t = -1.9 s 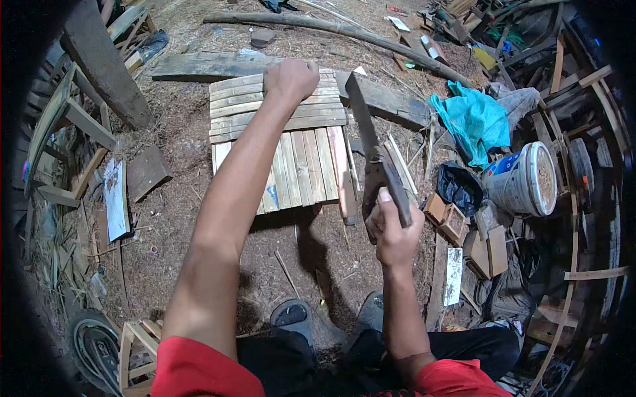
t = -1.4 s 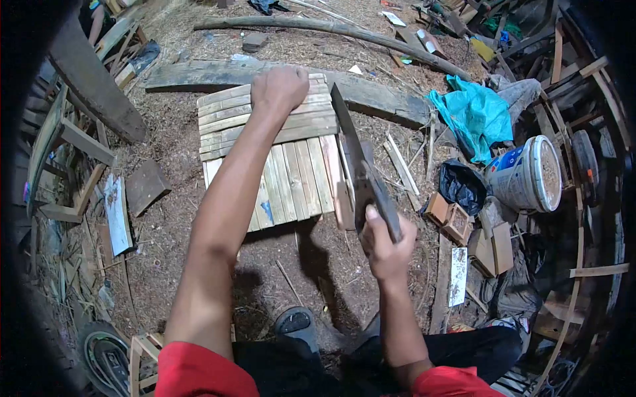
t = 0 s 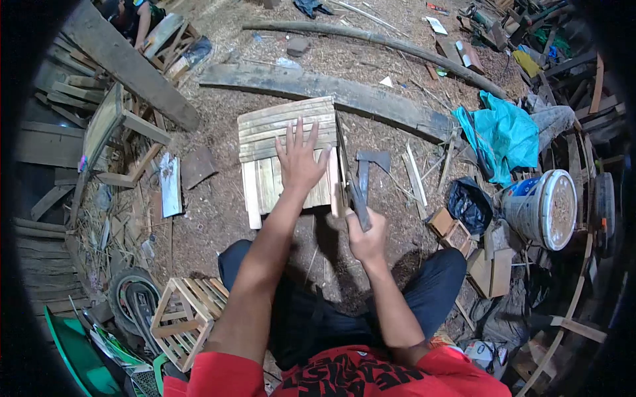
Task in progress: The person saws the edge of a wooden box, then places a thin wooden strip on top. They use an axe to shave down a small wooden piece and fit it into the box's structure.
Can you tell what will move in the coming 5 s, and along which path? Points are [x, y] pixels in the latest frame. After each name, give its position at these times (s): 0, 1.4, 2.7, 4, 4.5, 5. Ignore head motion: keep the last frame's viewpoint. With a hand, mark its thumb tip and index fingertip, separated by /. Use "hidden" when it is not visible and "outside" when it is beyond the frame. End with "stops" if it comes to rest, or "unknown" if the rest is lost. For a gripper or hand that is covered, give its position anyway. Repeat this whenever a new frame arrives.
hand saw: [350, 177] [358, 190] [358, 185] [356, 176] [361, 187] [358, 176]
left hand: [328, 148]/[316, 121] [336, 151]/[324, 124] [335, 151]/[323, 125] [335, 168]/[326, 142] [328, 171]/[323, 146] [328, 171]/[322, 144]
right hand: [352, 214]/[351, 225] [356, 226]/[356, 238] [356, 217]/[354, 224] [353, 203]/[353, 213] [363, 219]/[363, 230] [358, 210]/[357, 219]

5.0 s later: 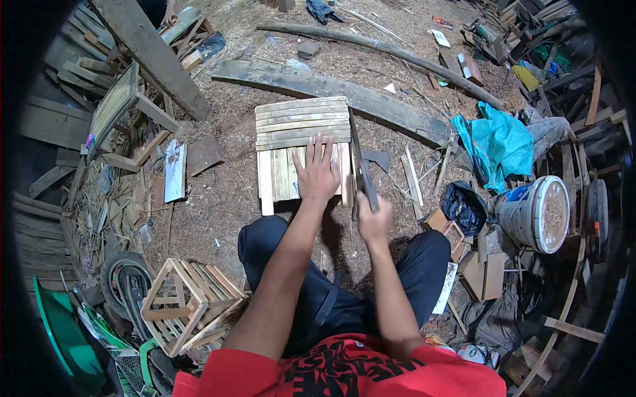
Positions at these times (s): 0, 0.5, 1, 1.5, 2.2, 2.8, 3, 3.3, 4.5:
hand saw: [362, 164] [357, 148] [362, 172] [366, 177] [360, 144] [364, 163] [358, 148] [356, 141] [357, 146]
right hand: [360, 194]/[358, 204] [356, 172]/[356, 182] [360, 204]/[358, 212] [364, 209]/[363, 221] [362, 168]/[360, 179] [365, 190]/[362, 198] [362, 173]/[360, 181] [360, 172]/[358, 175] [360, 164]/[359, 174]

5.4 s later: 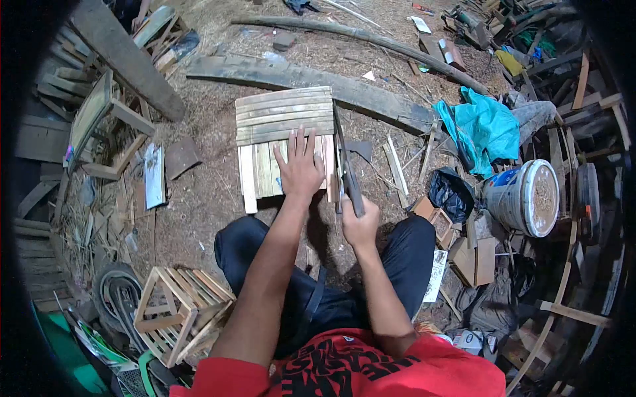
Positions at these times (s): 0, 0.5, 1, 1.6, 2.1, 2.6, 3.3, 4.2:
hand saw: [347, 164] [349, 150] [344, 141] [350, 166] [343, 138] [347, 151] [343, 136] [345, 126]
right hand: [347, 193]/[346, 204] [349, 177]/[346, 178] [344, 171]/[344, 179] [351, 197]/[349, 205] [345, 167]/[342, 178] [348, 183]/[346, 193] [344, 156]/[341, 169] [347, 149]/[347, 163]

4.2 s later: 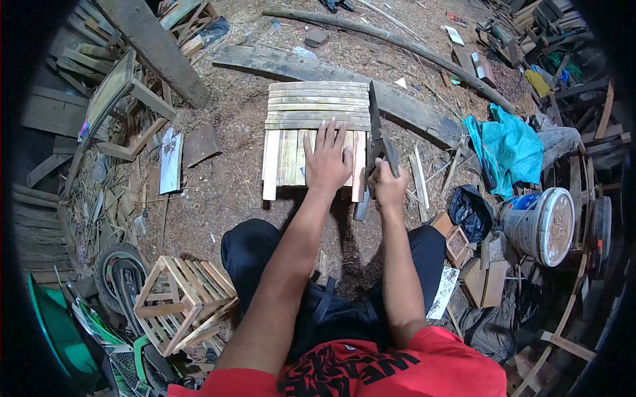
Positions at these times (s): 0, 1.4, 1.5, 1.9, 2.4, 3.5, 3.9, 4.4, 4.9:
hand saw: [379, 134] [381, 166] [383, 185] [384, 183] [381, 150] [386, 179] [382, 177] [380, 147] [381, 151]
left hand: [346, 150]/[343, 123] [351, 156]/[342, 127] [351, 154]/[342, 125] [351, 154]/[342, 124] [351, 154]/[343, 124] [359, 157]/[343, 127] stops
right hand: [378, 159]/[377, 173] [375, 202]/[372, 209] [378, 218]/[376, 226] [378, 221]/[376, 229] [379, 178]/[375, 192] [381, 216]/[377, 224] [379, 211]/[374, 218] [379, 178]/[376, 187] [381, 182]/[378, 192]

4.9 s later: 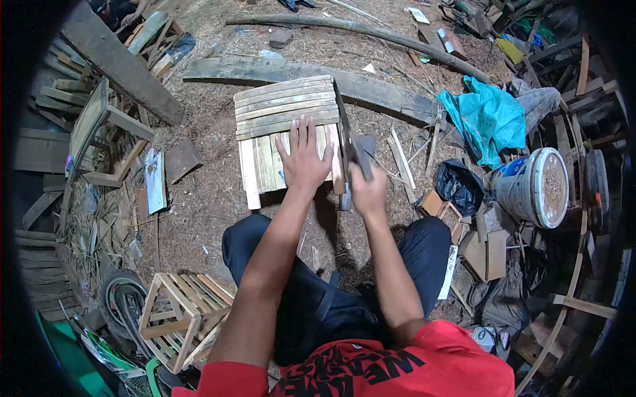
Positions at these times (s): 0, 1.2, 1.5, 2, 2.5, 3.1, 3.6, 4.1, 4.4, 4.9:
hand saw: [349, 134] [352, 137] [359, 161] [353, 125] [358, 153] [353, 142] [347, 169] [352, 144] [348, 122] [355, 161]
right hand: [353, 164]/[353, 175] [356, 168]/[352, 180] [361, 194]/[359, 206] [357, 154]/[356, 167] [354, 185]/[355, 196] [352, 176]/[355, 188] [337, 206]/[338, 218] [352, 170]/[350, 181] [350, 147]/[346, 162] [356, 193]/[353, 204]

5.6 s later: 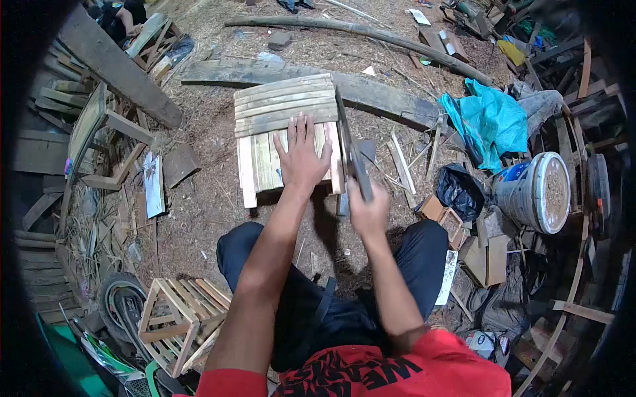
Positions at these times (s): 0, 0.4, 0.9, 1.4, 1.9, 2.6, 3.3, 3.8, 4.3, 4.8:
hand saw: [352, 147] [353, 139] [346, 127] [359, 162] [354, 169] [355, 154] [361, 165] [358, 152] [351, 125] [351, 126]
slatted wooden box: hidden [291, 140] [287, 133] hidden hidden [288, 129] [290, 129] [289, 125] [289, 125] hidden
right hand: [352, 182]/[351, 192] [354, 171]/[352, 181] [348, 157]/[345, 168] [357, 199]/[357, 212] [354, 206]/[358, 221] [354, 193]/[357, 206] [365, 202]/[364, 217] [360, 178]/[360, 195] [352, 158]/[352, 169] [355, 160]/[355, 174]

